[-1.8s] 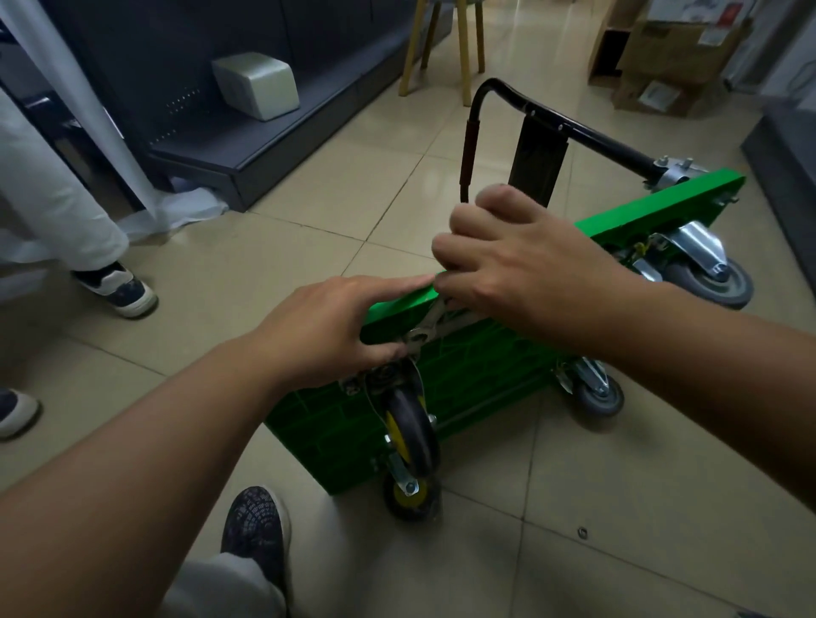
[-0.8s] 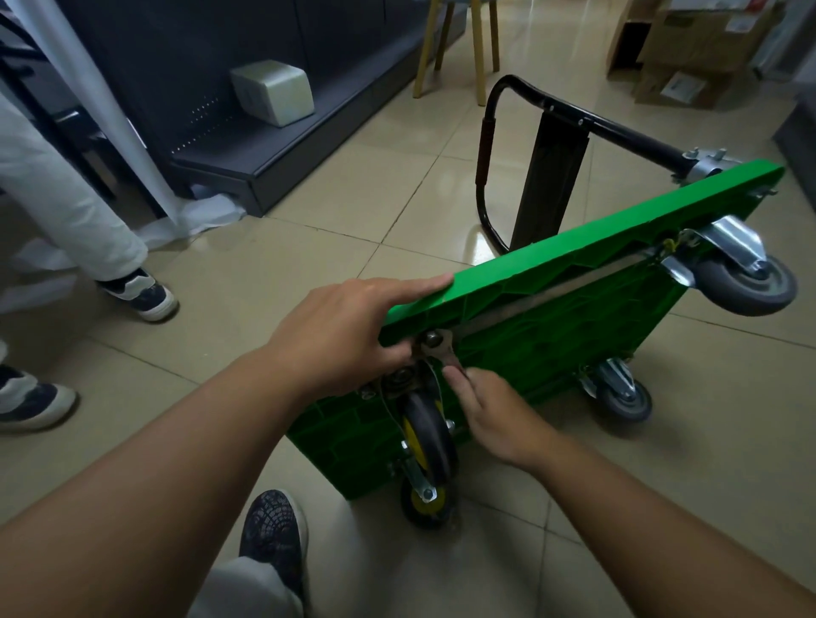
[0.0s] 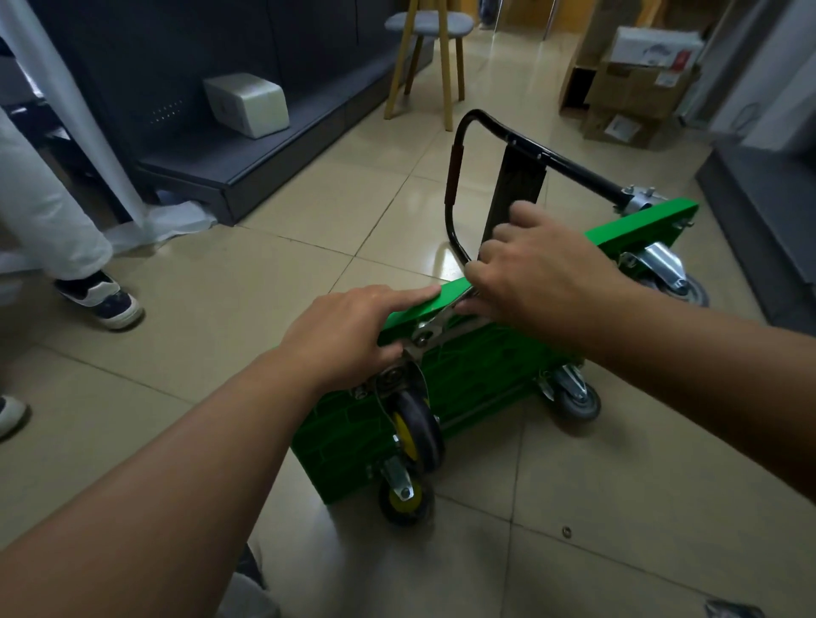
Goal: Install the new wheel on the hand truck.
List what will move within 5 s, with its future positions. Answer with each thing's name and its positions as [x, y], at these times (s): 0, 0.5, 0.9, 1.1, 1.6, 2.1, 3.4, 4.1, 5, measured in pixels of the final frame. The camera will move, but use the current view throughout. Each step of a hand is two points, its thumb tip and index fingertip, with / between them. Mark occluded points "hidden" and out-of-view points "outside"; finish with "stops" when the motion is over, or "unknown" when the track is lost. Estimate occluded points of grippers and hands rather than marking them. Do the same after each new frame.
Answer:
silver open-ended wrench: [454, 308] [444, 313] [469, 335] [449, 362] [487, 390] [439, 317] [442, 378] [439, 330] [442, 361]
right hand: [453, 299]/[492, 278] [439, 292]/[480, 282] [466, 340]/[499, 347] [448, 366]/[470, 397] [470, 389]/[511, 400] [441, 286]/[484, 283] [438, 379]/[462, 422] [431, 314]/[484, 293] [441, 363]/[464, 404]

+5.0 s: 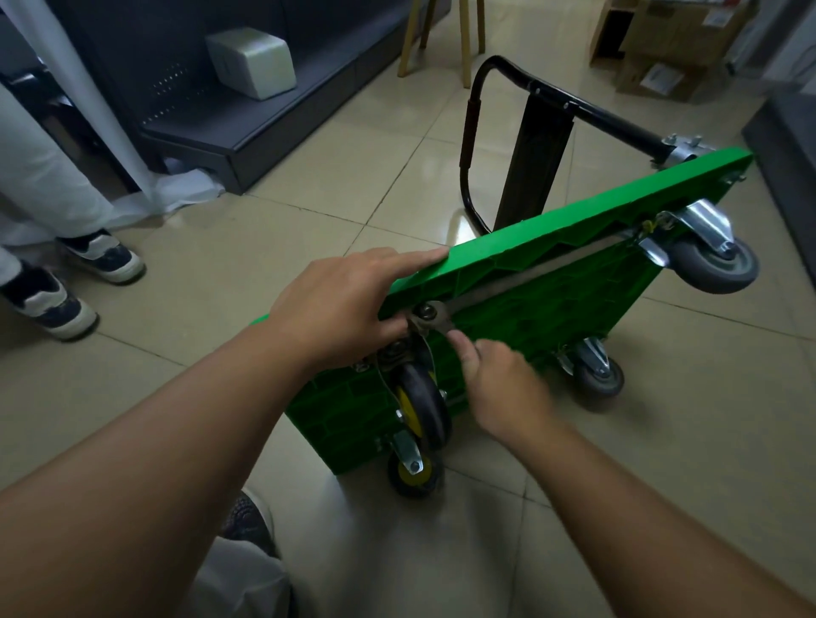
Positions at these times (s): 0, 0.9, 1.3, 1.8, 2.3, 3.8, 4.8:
silver open-ended wrench: [453, 333] [474, 281] [459, 287] [472, 281] [443, 344] [450, 287] [518, 323]
right hand: [451, 334]/[476, 378] [455, 280]/[489, 242] [458, 265]/[488, 225] [468, 274]/[512, 242] [441, 349]/[459, 387] [442, 273]/[474, 225] [496, 329]/[546, 338]

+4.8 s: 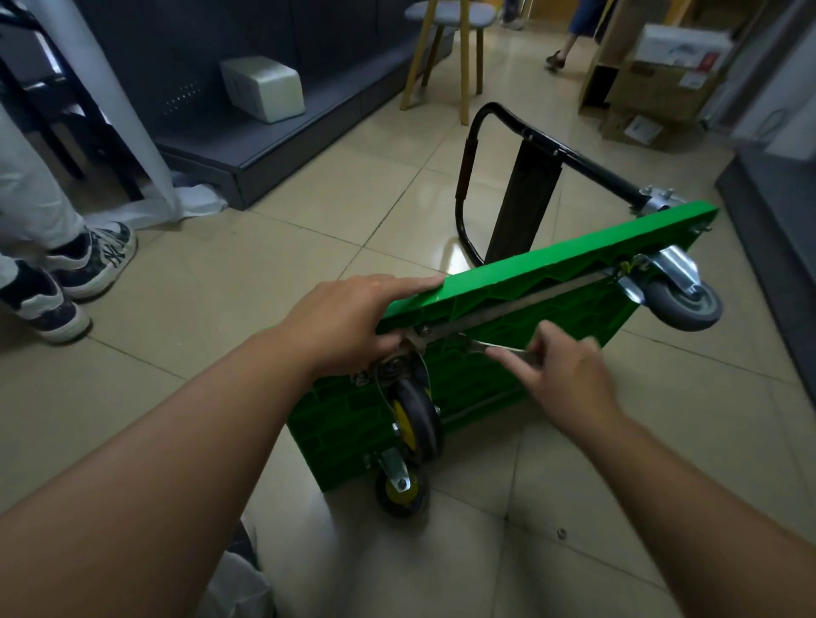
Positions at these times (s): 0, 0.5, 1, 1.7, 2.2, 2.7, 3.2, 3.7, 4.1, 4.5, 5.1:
silver open-ended wrench: [507, 349] [447, 300] [466, 310] [469, 316] [467, 342] [532, 383] [455, 305] [445, 301] [457, 300] [467, 304] [469, 318]
right hand: [487, 353]/[532, 364] [444, 292]/[480, 251] [445, 321]/[484, 279] [458, 318]/[506, 296] [459, 342]/[497, 357] [521, 397]/[562, 373] [452, 299]/[484, 259] [438, 285]/[471, 254] [447, 304]/[490, 269] [445, 307]/[494, 275] [447, 316]/[500, 295]

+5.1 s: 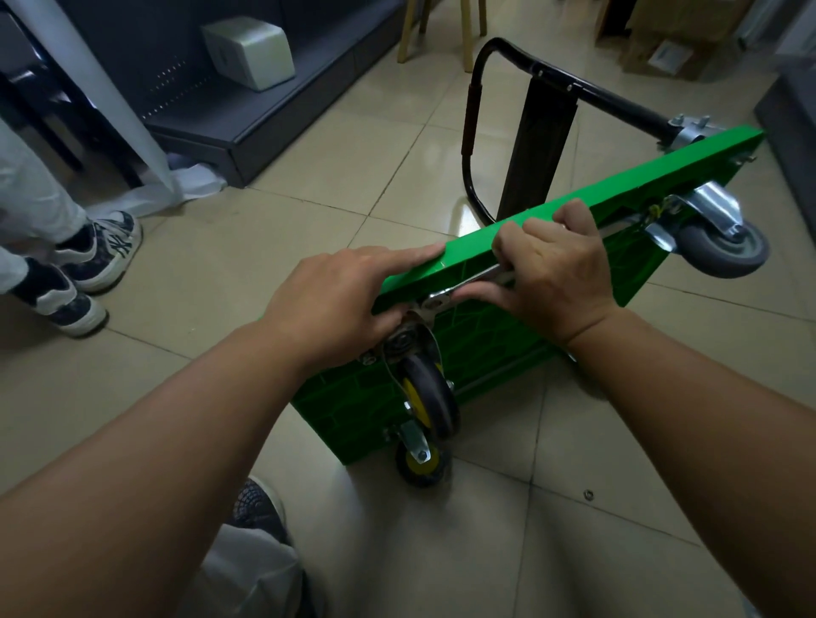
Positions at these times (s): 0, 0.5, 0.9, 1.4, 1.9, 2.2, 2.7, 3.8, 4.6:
silver open-ended wrench: [476, 280] [475, 282] [519, 352] [516, 456] [517, 484] [517, 479] [516, 487] stops
small metal nut: [588, 494] [588, 494] [588, 494] [588, 494] [588, 494] [588, 494] [567, 498] [482, 304] [470, 284]
right hand: [453, 281]/[512, 253] [452, 294]/[508, 254] [501, 350]/[541, 361] [511, 482]/[513, 480] [514, 507]/[517, 509] [527, 516]/[529, 514] [550, 491]/[563, 497] [478, 313]/[491, 305] [470, 307]/[475, 283]

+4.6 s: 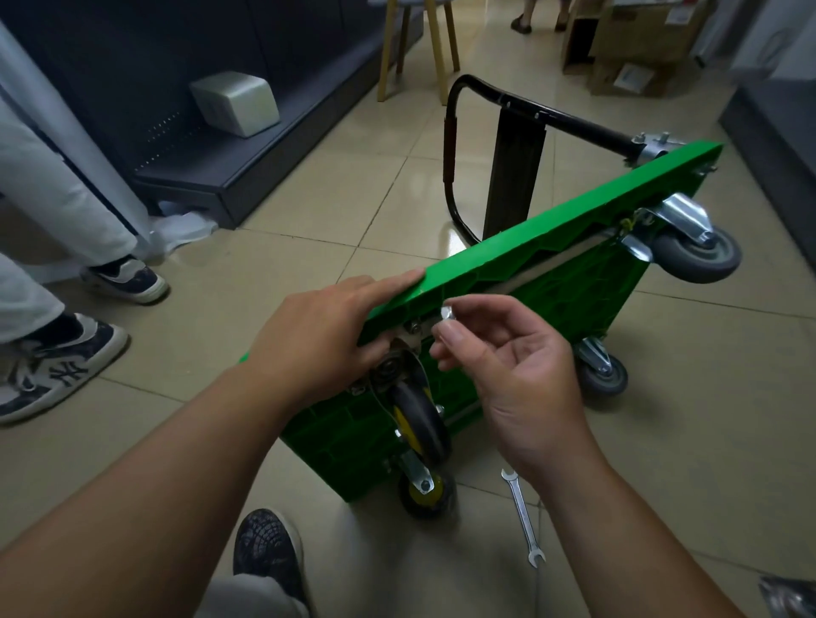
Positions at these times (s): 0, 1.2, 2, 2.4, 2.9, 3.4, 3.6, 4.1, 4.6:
right hand: [447, 335]/[451, 311] [410, 356]/[420, 359] [413, 351]/[422, 358] [417, 350]/[416, 364] [412, 353]/[414, 365] [411, 353]/[421, 360] [417, 353]/[421, 364] [411, 352]/[410, 368] [420, 353]/[414, 370]

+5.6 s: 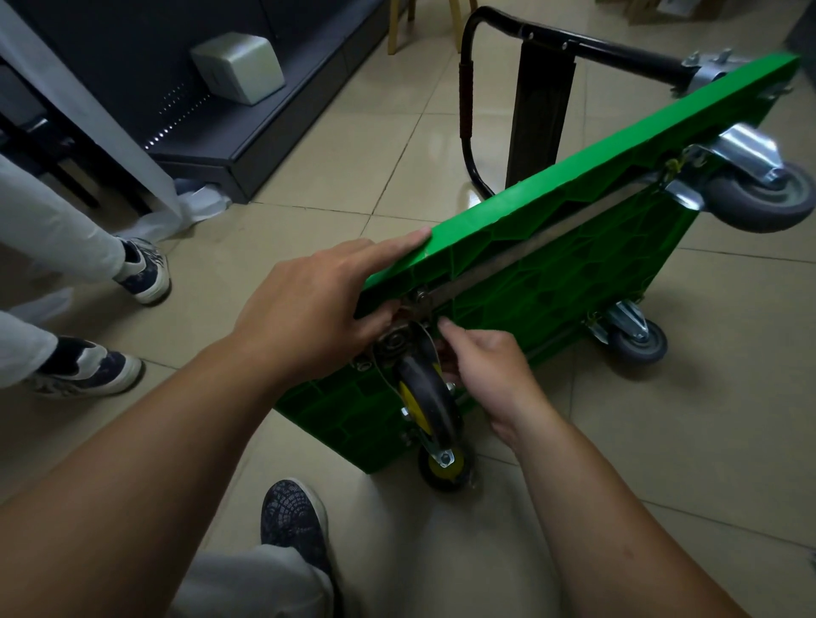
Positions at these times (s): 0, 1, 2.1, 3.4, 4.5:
silver open-ended wrench: hidden [546, 480] [538, 379] [448, 348] [510, 341]
small metal nut: [433, 330] [436, 320] hidden [406, 369] [430, 334]
left hand: [394, 301]/[422, 217] [398, 301]/[420, 224] [399, 363]/[425, 279] [375, 343]/[397, 261] [407, 312]/[432, 233]
right hand: [440, 320]/[423, 351] [538, 518]/[559, 512] [553, 389]/[553, 376] [454, 336]/[482, 337] [531, 342]/[513, 323]

